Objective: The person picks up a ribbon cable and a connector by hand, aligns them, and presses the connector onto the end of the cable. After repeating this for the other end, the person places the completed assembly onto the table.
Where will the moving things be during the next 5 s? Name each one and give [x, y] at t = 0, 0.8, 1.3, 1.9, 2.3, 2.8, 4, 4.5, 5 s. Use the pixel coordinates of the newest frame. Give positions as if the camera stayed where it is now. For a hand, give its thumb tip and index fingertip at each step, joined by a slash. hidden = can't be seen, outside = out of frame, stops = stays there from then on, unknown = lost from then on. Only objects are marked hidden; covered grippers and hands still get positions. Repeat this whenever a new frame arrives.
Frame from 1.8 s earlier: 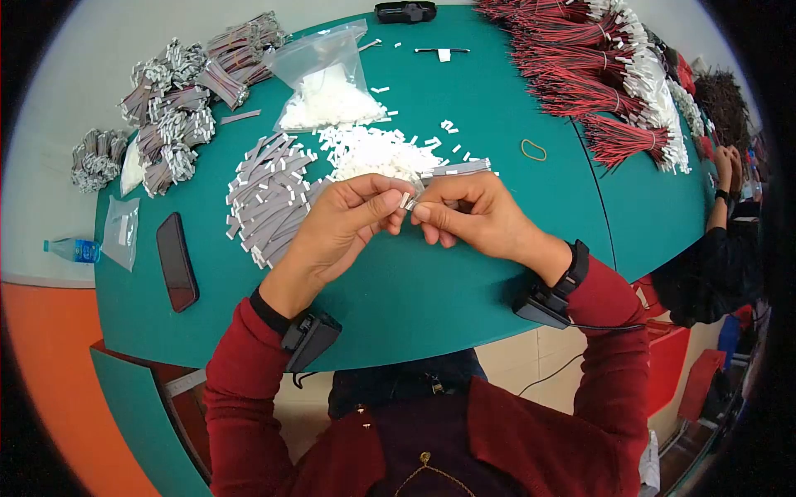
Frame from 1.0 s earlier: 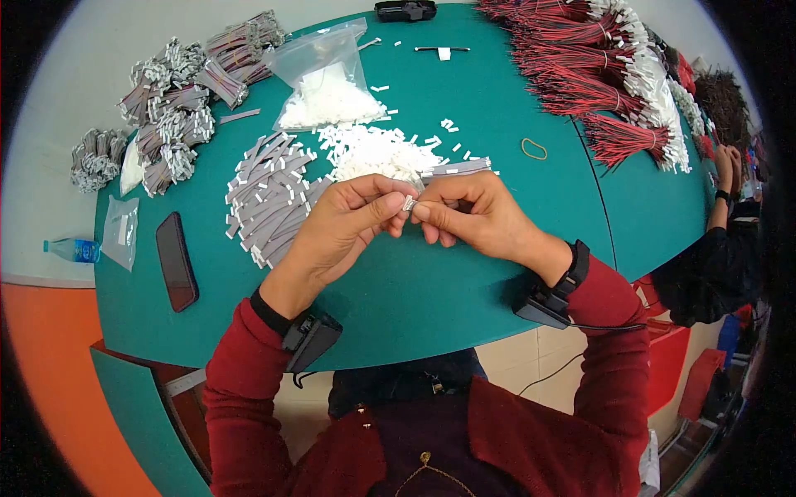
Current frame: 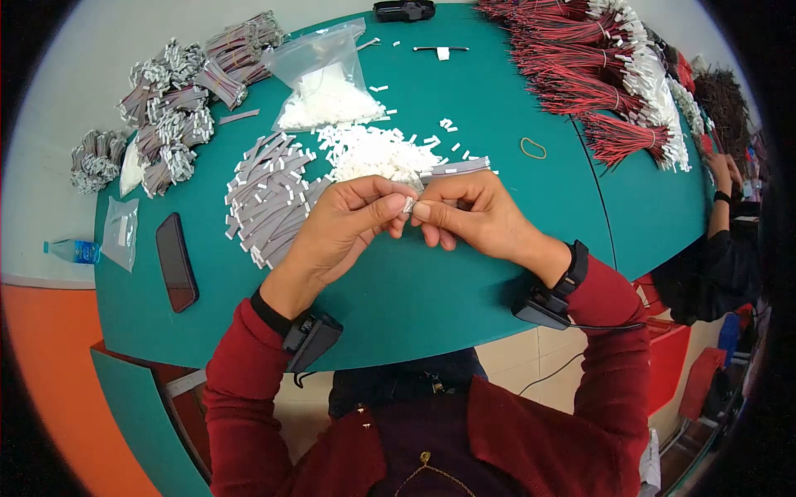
grey ribbon cable: [450, 204] [450, 204] [446, 203] [439, 197] [435, 193] [429, 189] [429, 219] stops
small white connector: [408, 204] [414, 202] [408, 201] hidden hidden hidden [448, 246] stops
left hand: [398, 202]/[413, 197] [408, 205]/[414, 195] [394, 184]/[401, 205] [410, 204]/[402, 231] [405, 199]/[396, 220] [427, 233]/[400, 242] [401, 199]/[402, 193] stops
right hand: [420, 211]/[420, 228] [419, 210]/[425, 231] [419, 207]/[421, 227] [417, 221]/[428, 241] [420, 212]/[426, 226] [434, 175]/[432, 185] [418, 201]/[414, 219] stops

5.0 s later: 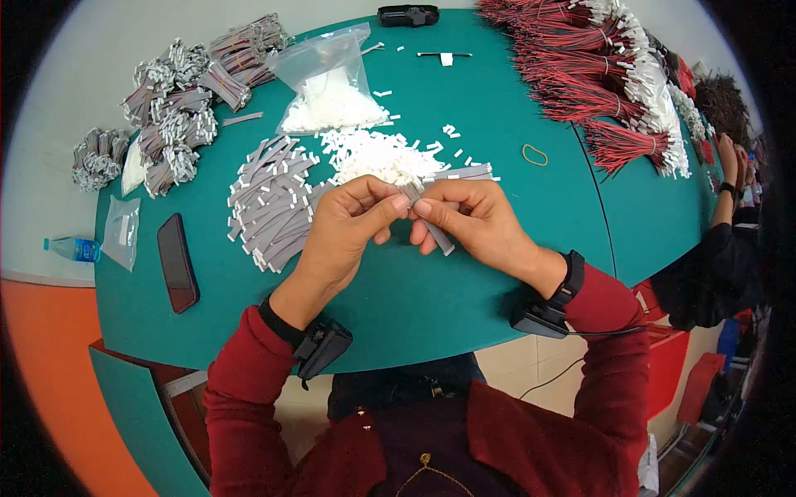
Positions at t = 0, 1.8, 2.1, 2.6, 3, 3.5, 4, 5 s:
grey ribbon cable: [430, 222] [430, 228] [430, 228] [431, 228] [432, 233] [434, 235] [440, 221] [443, 232]
left hand: [402, 200]/[404, 201] [400, 199]/[407, 200] [404, 199]/[409, 199] [401, 200]/[401, 203] [409, 202]/[415, 195] [404, 201]/[410, 200] [408, 202]/[417, 186] [406, 200]/[415, 201]

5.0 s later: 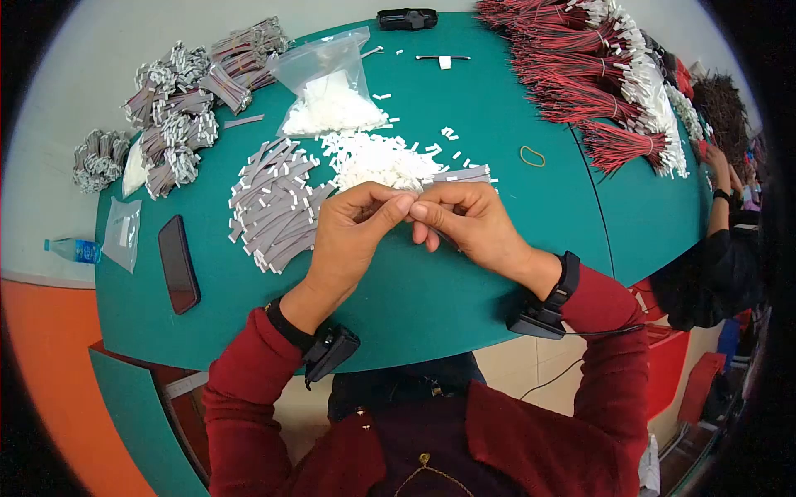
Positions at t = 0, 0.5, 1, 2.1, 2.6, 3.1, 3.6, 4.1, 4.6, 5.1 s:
grey ribbon cable: [442, 232] [457, 191] [456, 192] hidden [457, 193] [450, 207] stops
small white connector: hidden hidden hidden hidden [386, 183] [404, 199] [405, 201] [407, 206] [409, 207] [415, 209]
left hand: [405, 201]/[415, 202] [393, 214]/[392, 198] [388, 210]/[385, 201] [386, 203]/[384, 191] [388, 185]/[384, 184] [395, 203]/[407, 191] [396, 201]/[407, 193] [400, 205]/[411, 198] [401, 209]/[410, 200] [409, 210]/[414, 203]
right hand: [417, 208]/[414, 226] [431, 187]/[423, 200] [429, 190]/[423, 204] unknown

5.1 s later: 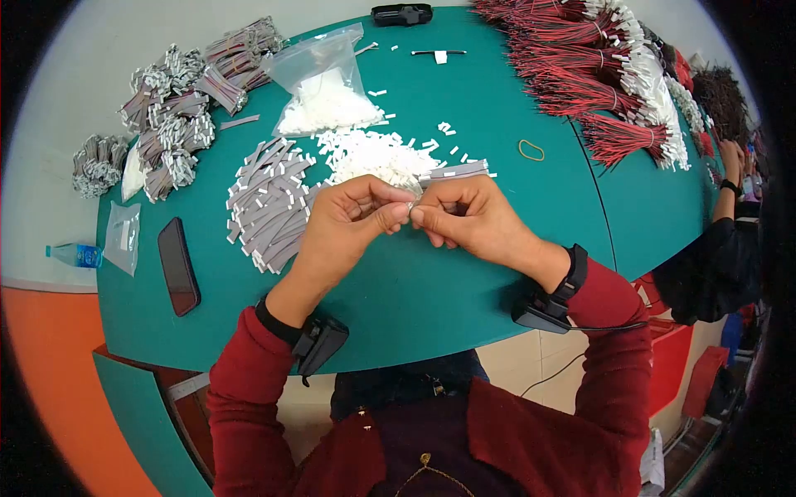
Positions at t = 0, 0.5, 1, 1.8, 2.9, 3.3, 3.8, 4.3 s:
grey ribbon cable: [450, 209] [448, 208] [445, 203] hidden hidden hidden [386, 188] [340, 182]
left hand: [404, 207]/[410, 200] [406, 211]/[412, 200] [390, 181]/[409, 190] [411, 207]/[405, 231] [405, 207]/[399, 236] [413, 208]/[405, 235] [352, 166]/[338, 201] [290, 177]/[291, 211]
right hand: [416, 214]/[426, 232] [419, 217]/[430, 236] [416, 208]/[421, 227] [416, 221]/[422, 243] [416, 222]/[423, 241] [412, 222]/[415, 242] [427, 194]/[435, 221] [458, 163]/[460, 170]

